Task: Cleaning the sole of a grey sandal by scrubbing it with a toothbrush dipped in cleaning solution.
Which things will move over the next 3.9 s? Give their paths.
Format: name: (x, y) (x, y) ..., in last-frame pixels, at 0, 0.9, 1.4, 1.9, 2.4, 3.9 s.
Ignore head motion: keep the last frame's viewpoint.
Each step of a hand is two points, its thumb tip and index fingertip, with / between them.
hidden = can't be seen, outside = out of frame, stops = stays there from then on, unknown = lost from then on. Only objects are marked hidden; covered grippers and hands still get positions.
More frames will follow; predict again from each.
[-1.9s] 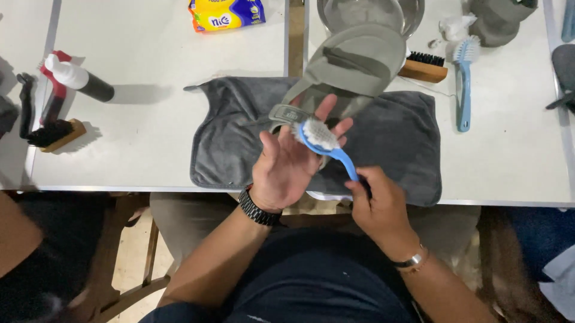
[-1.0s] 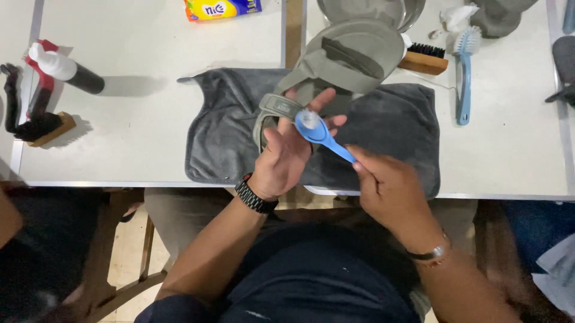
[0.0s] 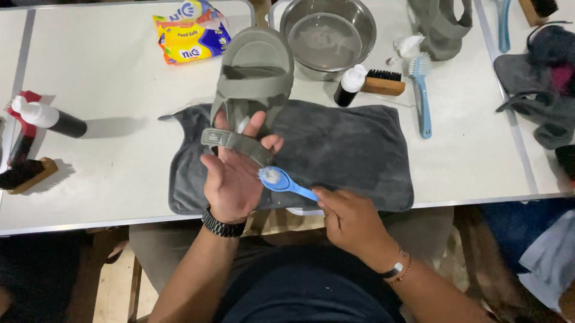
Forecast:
grey strapped sandal: (250, 97) (251, 92) (261, 99) (282, 119) (293, 114) (282, 112)
bright blue double-sided scrub brush: (296, 188) (305, 181) (307, 185) (338, 148) (348, 124) (320, 171)
left hand: (201, 156)/(219, 111) (225, 142)/(222, 106) (231, 140)/(234, 107) (249, 146)/(251, 111) (295, 167)/(289, 131) (298, 170)/(287, 184)
right hand: (325, 202)/(310, 189) (328, 193)/(317, 180) (330, 199)/(320, 186) (311, 184)/(326, 179) (313, 175)/(339, 161) (349, 195)/(329, 178)

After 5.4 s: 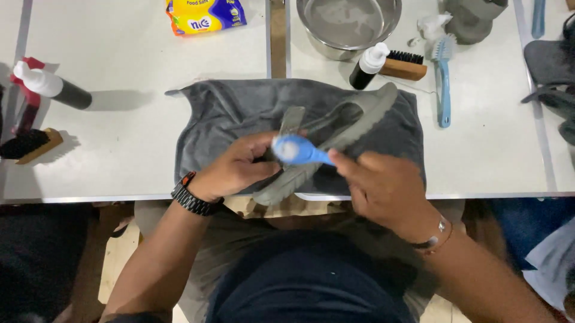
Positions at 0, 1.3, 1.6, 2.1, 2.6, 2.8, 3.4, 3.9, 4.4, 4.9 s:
grey strapped sandal: (334, 136) (326, 115) (318, 119) (257, 89) (243, 82) (271, 88) (239, 78) (257, 70) (347, 127) (312, 145)
bright blue double-sided scrub brush: (316, 155) (308, 152) (311, 144) (347, 151) (319, 171) (310, 146) (315, 167) (324, 169) (374, 145) (398, 138)
left hand: (280, 161)/(305, 138) (281, 158)/(301, 128) (280, 159)/(299, 124) (264, 134)/(281, 90) (252, 136)/(264, 81) (264, 136)/(275, 79) (225, 128)/(245, 73) (282, 134)/(244, 58) (297, 152)/(310, 138) (280, 149)/(288, 137)
right hand: (358, 171)/(327, 154) (343, 165)/(317, 146) (340, 160)/(320, 141) (363, 174)/(357, 151) (345, 199)/(328, 173) (332, 172)/(322, 148) (341, 189)/(326, 167) (337, 185)/(329, 170) (357, 163)/(362, 162) (377, 152)/(384, 149)

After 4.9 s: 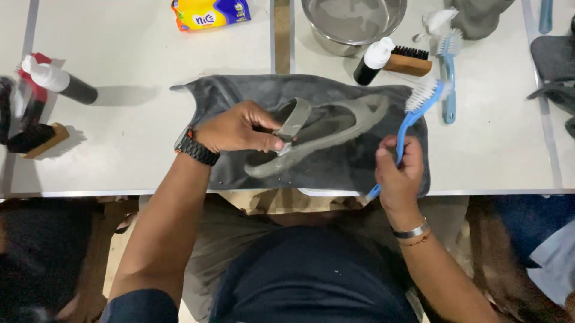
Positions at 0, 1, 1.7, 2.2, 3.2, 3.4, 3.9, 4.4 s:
grey strapped sandal: (316, 139) (308, 126) (307, 121) stops
bright blue double-sided scrub brush: (402, 133) (345, 116) (372, 80) (412, 7) (394, 6) (395, 5) (390, 6) (393, 9)
left hand: (284, 143)/(292, 131) (266, 151)/(262, 125) (253, 146)/(250, 117) (257, 151)/(250, 119) (258, 155)/(269, 119) (261, 157)/(271, 123) (262, 156)/(270, 137) (259, 153)/(264, 113)
right hand: (382, 147)/(388, 143) (338, 132)/(350, 123) (360, 111)/(366, 99) (431, 22)/(423, 11) (414, 11)/(403, 7) (416, 10)/(402, 7) (411, 11)/(399, 8) (413, 15)/(401, 10)

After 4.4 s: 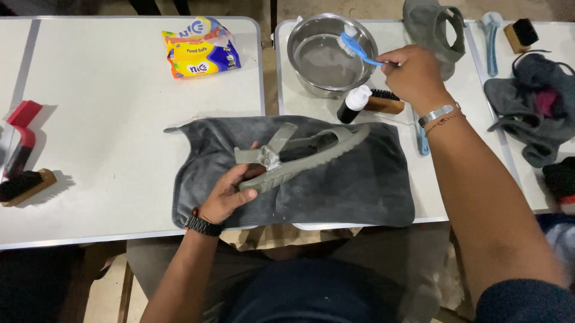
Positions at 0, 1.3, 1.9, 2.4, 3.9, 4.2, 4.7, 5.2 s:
grey strapped sandal: (302, 159) (270, 137) (276, 138) (274, 135) (278, 135) stops
left hand: (256, 191)/(259, 152) (262, 203)/(228, 166) (274, 185)/(228, 149) (271, 188)/(231, 150) (273, 191)/(272, 162) (281, 200)/(262, 152) (272, 191)/(261, 153) (273, 192)/(245, 149)

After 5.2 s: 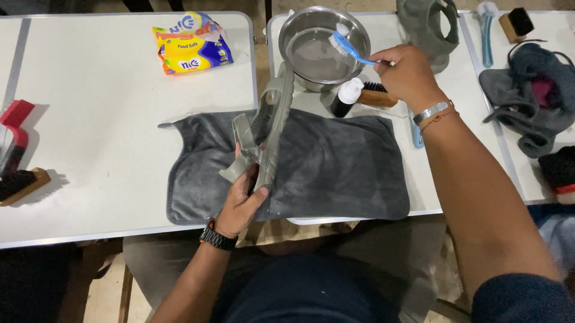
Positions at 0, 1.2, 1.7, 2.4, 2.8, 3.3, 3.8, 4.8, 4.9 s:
bright blue double-sided scrub brush: (360, 59) (359, 59) (359, 59) (355, 59) (354, 59) (359, 53) (362, 56) (299, 141) (289, 179)
left hand: (266, 187)/(237, 145) (263, 186)/(263, 161) (263, 187)/(259, 159) (265, 187)/(263, 160) (265, 187)/(262, 156) stops
right hand: (380, 63)/(368, 62) (379, 65)/(368, 62) (380, 64)/(368, 63) (382, 70)/(363, 68) (377, 70)/(361, 65) (380, 59)/(368, 51) (381, 65)/(371, 58) (319, 152)/(297, 145) (312, 184)/(295, 188)

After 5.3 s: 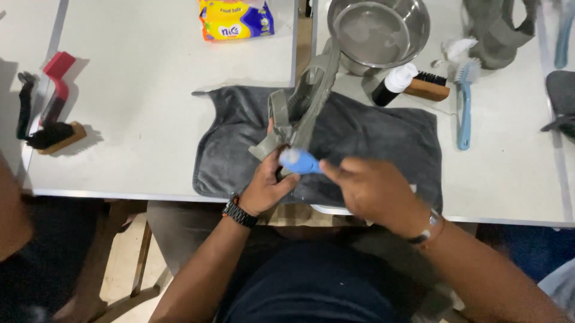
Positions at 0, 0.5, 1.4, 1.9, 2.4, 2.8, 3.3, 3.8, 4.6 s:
grey strapped sandal: (305, 108) (305, 114) (304, 117) (302, 114) (293, 131) (297, 150) stops
bright blue double-sided scrub brush: (316, 166) (310, 177) (323, 143) (324, 141) (355, 113) (366, 145) (366, 135) (383, 118) (364, 145)
left hand: (298, 176)/(291, 141) (300, 178)/(293, 138) (301, 177)/(281, 130) (301, 174)/(282, 132) (283, 183)/(278, 157) (279, 199)/(267, 165) (278, 188)/(273, 169) (280, 196)/(273, 164) (280, 196)/(273, 176)
right hand: (348, 179)/(320, 166) (342, 189)/(314, 173) (347, 162)/(323, 143) (348, 157)/(327, 141) (374, 133)/(357, 114) (384, 165)/(366, 148) (385, 154)/(368, 138) (395, 135)/(385, 133) (376, 162)/(365, 146)

